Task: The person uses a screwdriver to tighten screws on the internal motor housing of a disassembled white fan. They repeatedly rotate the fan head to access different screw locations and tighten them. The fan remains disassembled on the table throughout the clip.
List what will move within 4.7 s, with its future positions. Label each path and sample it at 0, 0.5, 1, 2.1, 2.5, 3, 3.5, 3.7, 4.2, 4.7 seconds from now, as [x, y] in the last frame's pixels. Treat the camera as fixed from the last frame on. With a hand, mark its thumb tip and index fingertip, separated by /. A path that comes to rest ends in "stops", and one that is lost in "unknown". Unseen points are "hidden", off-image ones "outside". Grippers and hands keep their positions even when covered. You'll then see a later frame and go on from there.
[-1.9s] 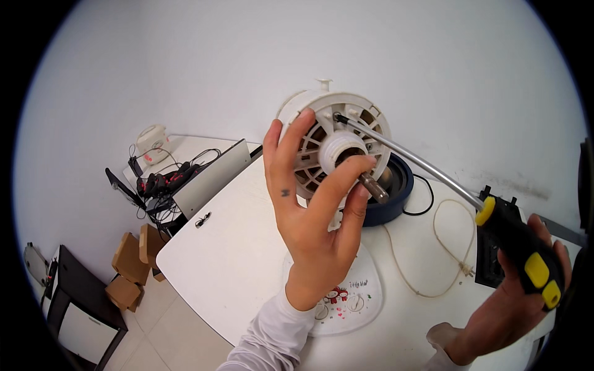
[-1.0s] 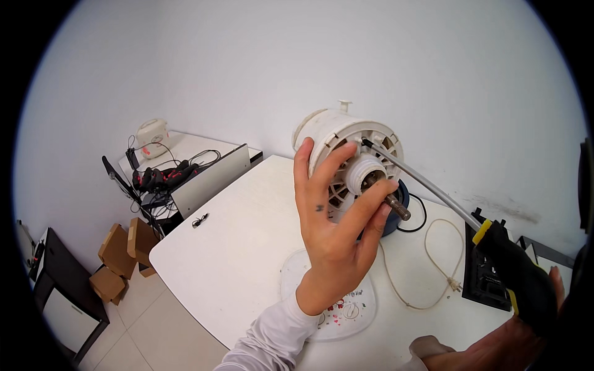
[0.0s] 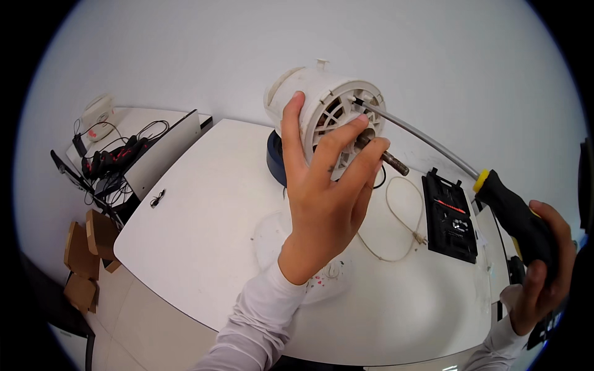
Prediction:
black and yellow screwdriver: [488, 186] [479, 187] [473, 179] [466, 196] [464, 196] [462, 197] [466, 186] [476, 178] [460, 174] [450, 178]
left hand: [364, 154]/[379, 143] [360, 158]/[378, 142] [350, 159]/[368, 125] [358, 163]/[320, 110] [364, 163]/[287, 90] [365, 166]/[289, 92] [366, 181]/[300, 89] [353, 193]/[300, 85] [341, 181]/[300, 79] [326, 179]/[313, 74]
right hand: [511, 272]/[535, 217] [512, 301]/[551, 221] [516, 277]/[541, 226] [497, 246]/[505, 237] [488, 244]/[505, 234] [475, 263]/[510, 224] [479, 233]/[487, 235] [470, 247]/[486, 241] [499, 239]/[538, 211] [492, 245]/[528, 219]

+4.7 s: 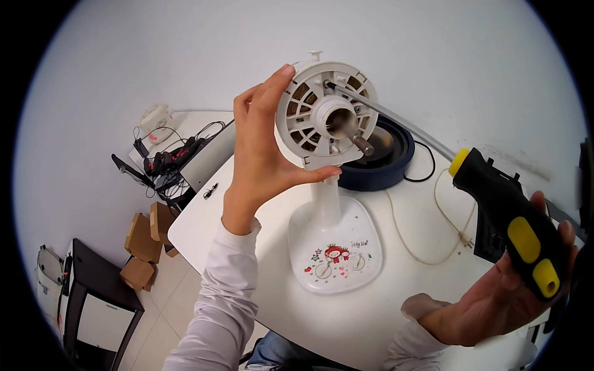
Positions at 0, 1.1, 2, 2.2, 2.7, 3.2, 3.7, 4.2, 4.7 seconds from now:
black and yellow screwdriver: [468, 169] [473, 172] [462, 185] [461, 185] [449, 196] [439, 210] [452, 194] [445, 197] [434, 210]
left hand: [338, 171]/[292, 72] [332, 164]/[306, 64] [330, 169]/[315, 69] stops
right hand: [513, 268]/[568, 235] [521, 261]/[562, 215] [498, 282]/[546, 245] [500, 292]/[543, 253] [484, 312]/[520, 262] [461, 334]/[503, 291] [488, 308]/[525, 250] [499, 294]/[520, 242] [458, 300]/[496, 274]

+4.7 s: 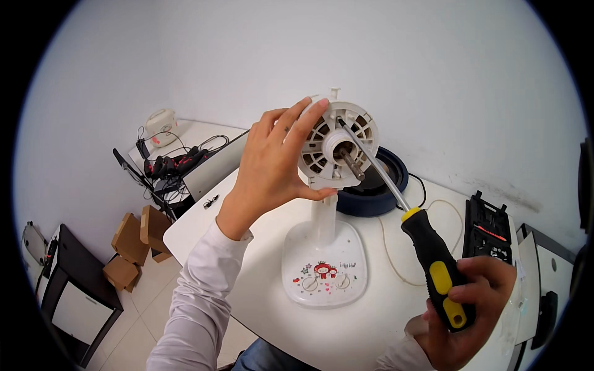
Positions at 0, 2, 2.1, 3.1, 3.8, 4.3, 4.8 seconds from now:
black and yellow screwdriver: [415, 223] [434, 207] [435, 207] [422, 213] [453, 193] [455, 187] [453, 187]
right hand: [437, 299]/[467, 272] [488, 291]/[507, 242] [488, 288]/[509, 242] [461, 313]/[535, 257] [493, 267]/[550, 239] [509, 273]/[563, 231] [491, 259]/[559, 237]

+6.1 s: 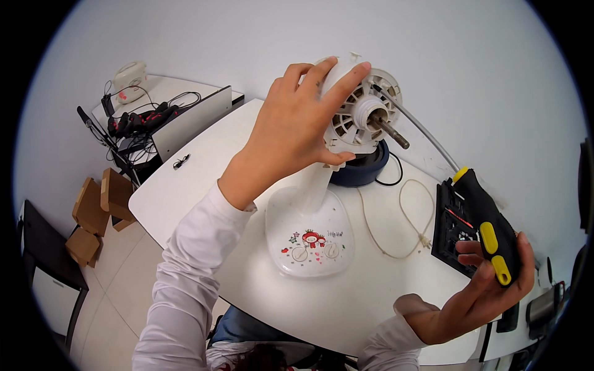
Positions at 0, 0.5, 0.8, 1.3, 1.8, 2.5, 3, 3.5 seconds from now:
left hand: [340, 148]/[368, 69] [339, 151]/[366, 69] [341, 153]/[366, 69] [414, 205]/[454, 166] [477, 216]/[496, 191] [484, 255]/[504, 225] [483, 264]/[491, 243] [482, 258]/[496, 236]
right hand: [496, 261]/[524, 230] [488, 265]/[507, 237] [525, 261]/[518, 219] [535, 262]/[507, 220] [475, 281]/[517, 258] [486, 285]/[512, 265] [481, 308]/[521, 253] [471, 288]/[512, 258]

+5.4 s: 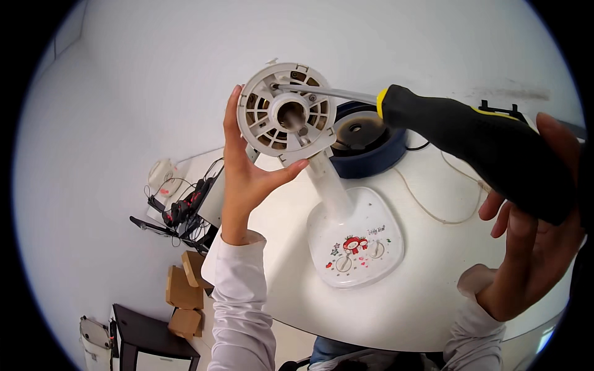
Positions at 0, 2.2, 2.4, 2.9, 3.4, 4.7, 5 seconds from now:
black and yellow screwdriver: [399, 107] [451, 109] [446, 122] [427, 132] [437, 122] [472, 91] [479, 65]
disassembled white table fan: [287, 111] [302, 111] [310, 108] [300, 110] [293, 111] [295, 110] [298, 108]
left hand: [309, 163]/[238, 90] [284, 179]/[289, 145] [293, 176]/[293, 143] [294, 164]/[266, 122] [298, 165]/[259, 122] [308, 160]/[266, 119] [316, 158]/[268, 118]
right hand: [506, 207]/[557, 129] [548, 197]/[559, 129] [551, 212]/[557, 146] unknown

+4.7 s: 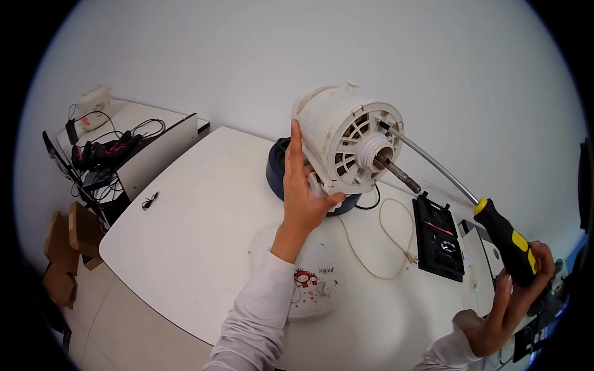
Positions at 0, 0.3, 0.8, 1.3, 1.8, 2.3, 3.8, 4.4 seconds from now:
black and yellow screwdriver: [485, 212] [501, 206] [490, 203] [476, 218] [482, 207] [489, 194] [482, 207] [470, 218]
right hand: [514, 277]/[534, 243] [542, 267]/[554, 222] [513, 265]/[538, 235] [500, 290]/[520, 263] [500, 264]/[537, 226] [520, 257]/[539, 217] [500, 257]/[525, 229] [482, 270]/[511, 237]

